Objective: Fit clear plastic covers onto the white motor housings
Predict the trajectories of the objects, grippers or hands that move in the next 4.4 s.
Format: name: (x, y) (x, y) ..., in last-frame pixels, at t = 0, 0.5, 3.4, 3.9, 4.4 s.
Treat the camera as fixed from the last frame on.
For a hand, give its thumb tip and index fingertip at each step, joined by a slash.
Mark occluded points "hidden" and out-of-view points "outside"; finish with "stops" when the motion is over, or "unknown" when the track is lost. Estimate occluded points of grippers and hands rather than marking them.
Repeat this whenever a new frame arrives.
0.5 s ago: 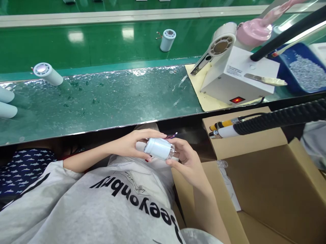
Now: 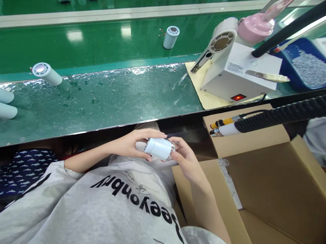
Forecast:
white cylindrical motor housing: (159, 148) (159, 151) (145, 37) stops
white cylindrical motor housing: (47, 74) (47, 74) (31, 67) (147, 134) (154, 138)
clear plastic cover: (172, 152) (172, 156) hidden (170, 138) (167, 143)
left hand: (152, 162)/(169, 138) (152, 165)/(169, 139) (66, 78)/(50, 75) (156, 120)/(153, 130) (158, 151)/(163, 133)
right hand: (169, 150)/(167, 142) (172, 143)/(162, 147) unknown

